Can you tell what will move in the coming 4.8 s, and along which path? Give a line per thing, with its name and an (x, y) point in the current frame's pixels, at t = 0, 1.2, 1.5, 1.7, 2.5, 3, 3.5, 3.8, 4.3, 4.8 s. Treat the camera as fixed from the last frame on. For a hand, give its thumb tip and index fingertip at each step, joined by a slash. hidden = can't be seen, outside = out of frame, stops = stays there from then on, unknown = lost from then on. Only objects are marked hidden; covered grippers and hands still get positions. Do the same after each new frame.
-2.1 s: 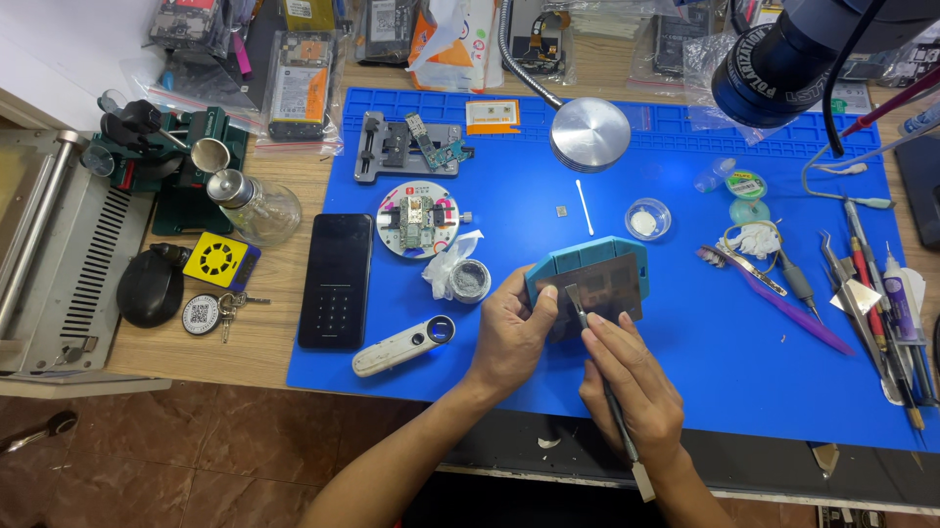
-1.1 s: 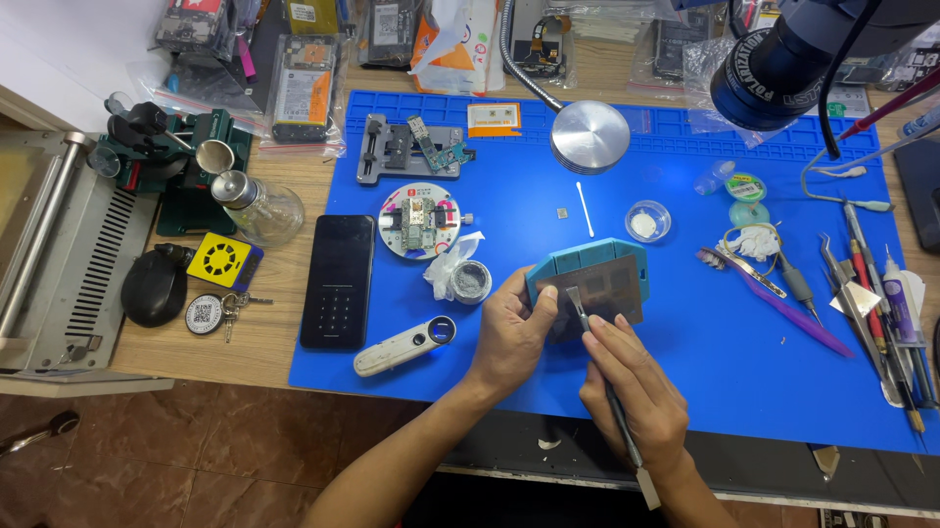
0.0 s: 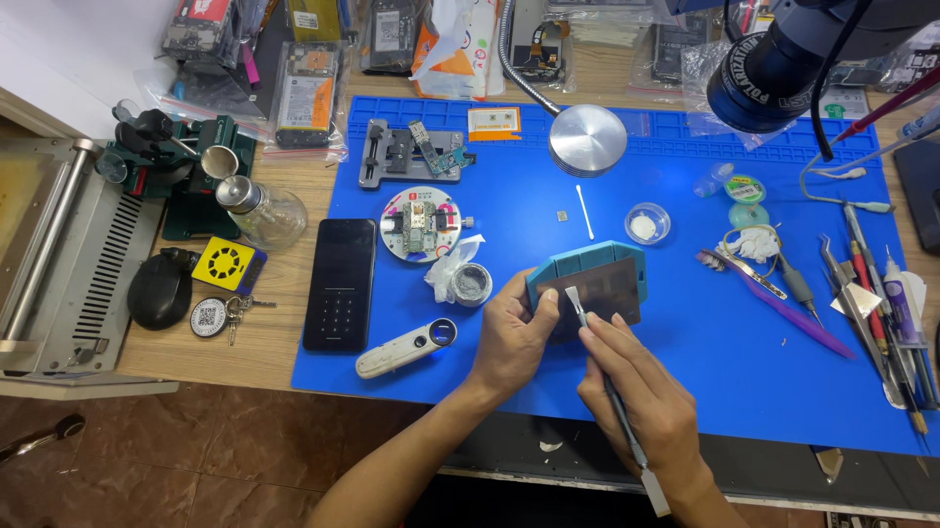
double-ended metal spatula: (615, 400) (618, 402) (610, 403) (605, 399) (608, 400) (612, 406) (613, 404) (617, 403) (607, 405) (593, 394)
right hand: (590, 357)/(582, 333) (595, 360)/(586, 336) (585, 356)/(579, 335) (582, 356)/(576, 337) (586, 359)/(580, 337) (589, 363)/(581, 342) (589, 357)/(579, 334) (589, 364)/(584, 340) (583, 375)/(579, 355) (573, 373)/(565, 346)

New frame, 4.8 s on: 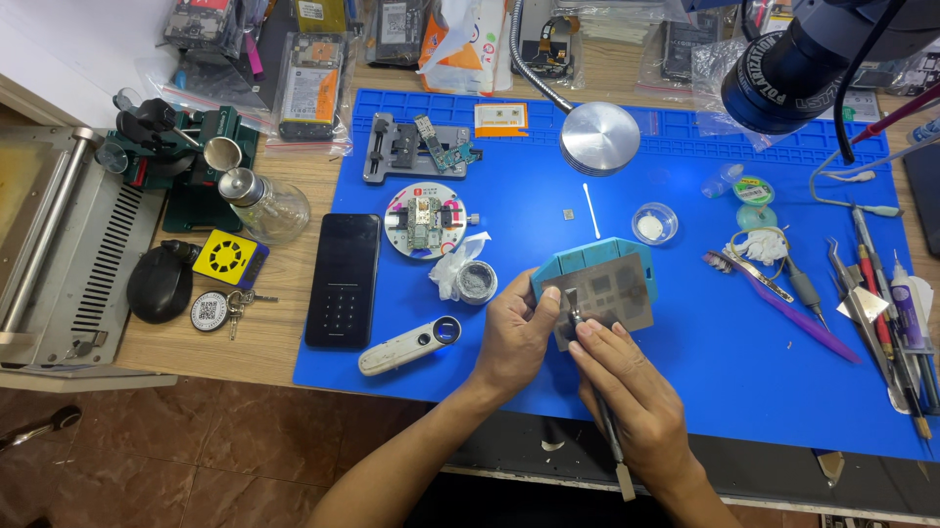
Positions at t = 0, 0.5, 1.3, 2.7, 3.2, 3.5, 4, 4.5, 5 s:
double-ended metal spatula: (599, 395) (612, 412) (618, 408) (616, 414) (613, 412) (636, 413) (640, 411) (618, 404) (612, 401)
right hand: (579, 373)/(572, 346) (586, 386)/(579, 360) (591, 373)/(584, 350) (586, 387)/(583, 359) (586, 376)/(579, 353) (606, 366)/(610, 345) (606, 361)/(612, 347) (588, 358)/(591, 346) (583, 358)/(585, 346)

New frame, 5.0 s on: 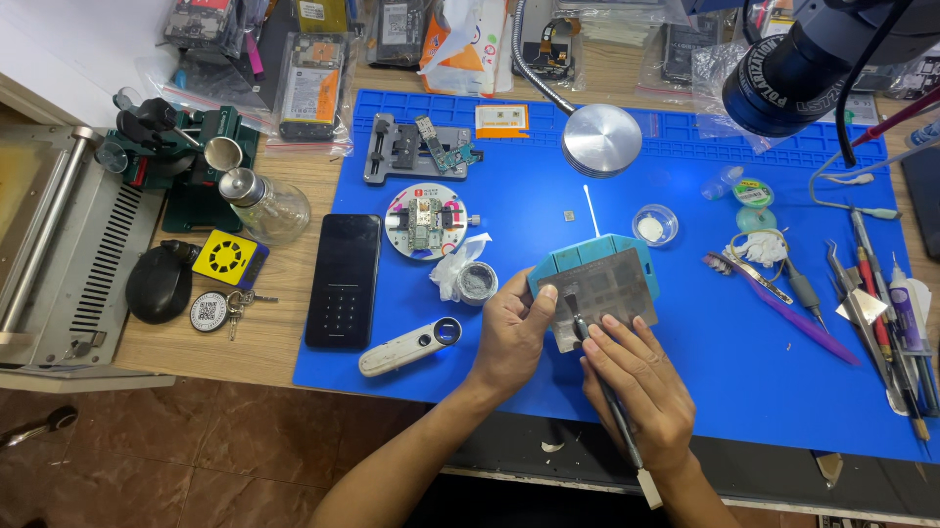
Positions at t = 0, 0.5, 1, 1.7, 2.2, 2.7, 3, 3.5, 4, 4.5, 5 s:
double-ended metal spatula: (613, 402) (630, 416) (628, 416) (627, 411) (630, 417) (629, 417) (629, 416) (668, 398) (685, 386) (680, 381) (753, 391)
left hand: (552, 286)/(566, 272) (558, 291)/(574, 282) (555, 289)/(567, 275) (556, 293)/(569, 278) (553, 289)/(567, 278) (555, 290)/(568, 279) (556, 291)/(570, 278) (555, 292)/(570, 281) (560, 295)/(573, 283) (560, 296)/(575, 280) (557, 294)/(569, 294)
right hand: (583, 359)/(585, 347) (595, 371)/(597, 358) (590, 368)/(593, 355) (591, 360)/(591, 345) (591, 361)/(591, 349) (589, 362)/(589, 349) (590, 358)/(588, 345) (613, 360)/(606, 341) (625, 352)/(612, 334) (616, 348)/(606, 329) (697, 340)/(691, 327)

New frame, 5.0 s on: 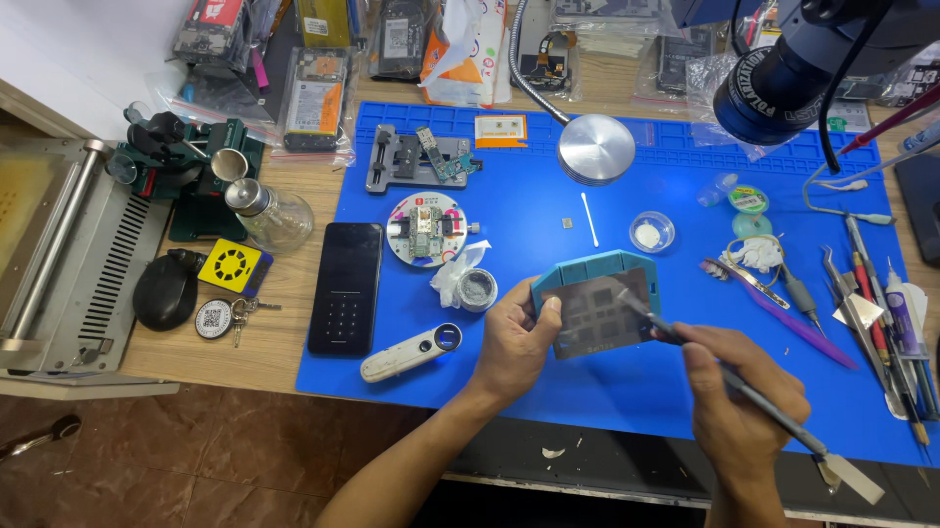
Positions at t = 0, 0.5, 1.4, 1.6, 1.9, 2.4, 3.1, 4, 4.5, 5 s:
double-ended metal spatula: (749, 393) (676, 417) (633, 415) (621, 415) (616, 409) (636, 425) (623, 419) (649, 426) (615, 412) (612, 413)
right hand: (694, 344)/(687, 330) (631, 364)/(643, 360) (600, 368)/(606, 355) (592, 363)/(595, 355) (590, 358)/(592, 352) (604, 372)/(605, 369) (592, 364)/(596, 361) (621, 372)/(623, 357) (592, 371)/(594, 350) (587, 367)/(589, 349)

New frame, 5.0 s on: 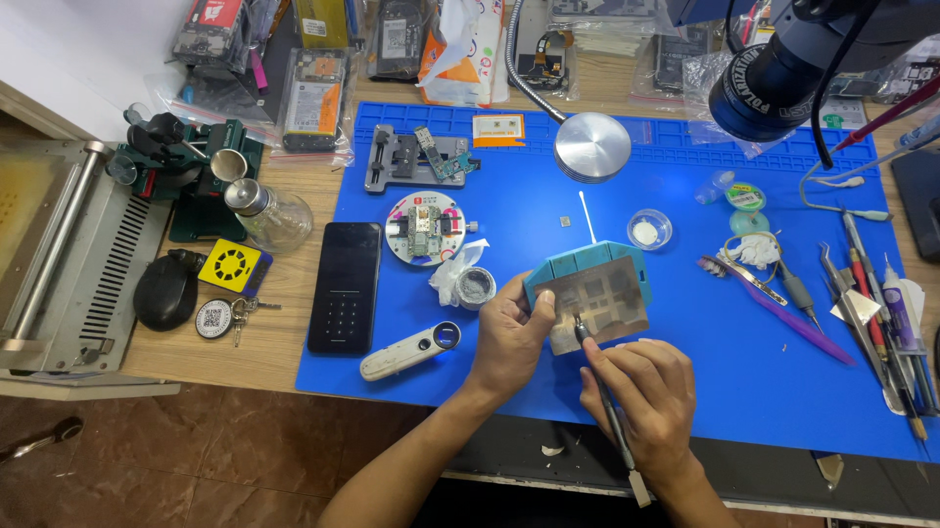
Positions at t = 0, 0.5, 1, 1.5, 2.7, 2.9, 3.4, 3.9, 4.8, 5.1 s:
double-ended metal spatula: (609, 409) (625, 419) (628, 418) (633, 416) (635, 422) (629, 414) (603, 403) (610, 415) (615, 406) (656, 417)
right hand: (585, 364)/(587, 346) (598, 368)/(596, 347) (603, 371)/(599, 350) (601, 362)/(597, 340) (606, 372)/(598, 351) (600, 366)/(598, 342) (581, 358)/(580, 342) (587, 368)/(584, 353) (588, 360)/(589, 339) (626, 365)/(634, 342)

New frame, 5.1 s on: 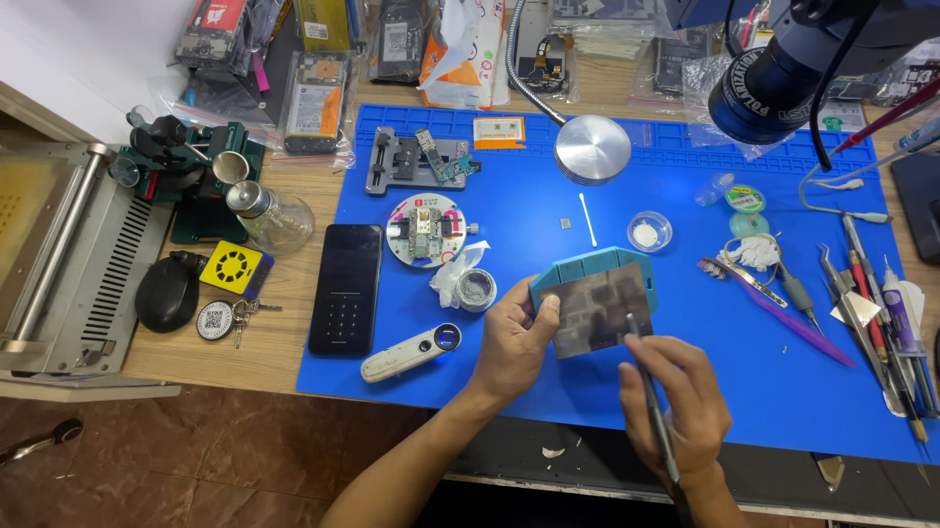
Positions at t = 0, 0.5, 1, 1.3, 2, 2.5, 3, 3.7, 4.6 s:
double-ended metal spatula: (656, 418) (612, 411) (602, 408) (616, 424) (623, 418) (614, 417) (627, 426) (609, 410) (619, 415)
right hand: (626, 366)/(633, 343) (590, 370)/(591, 351) (581, 365)/(578, 349) (590, 378)/(587, 365) (596, 372)/(592, 351) (591, 371)/(586, 353) (603, 381)/(597, 366) (584, 366)/(587, 351) (588, 366)/(586, 354)

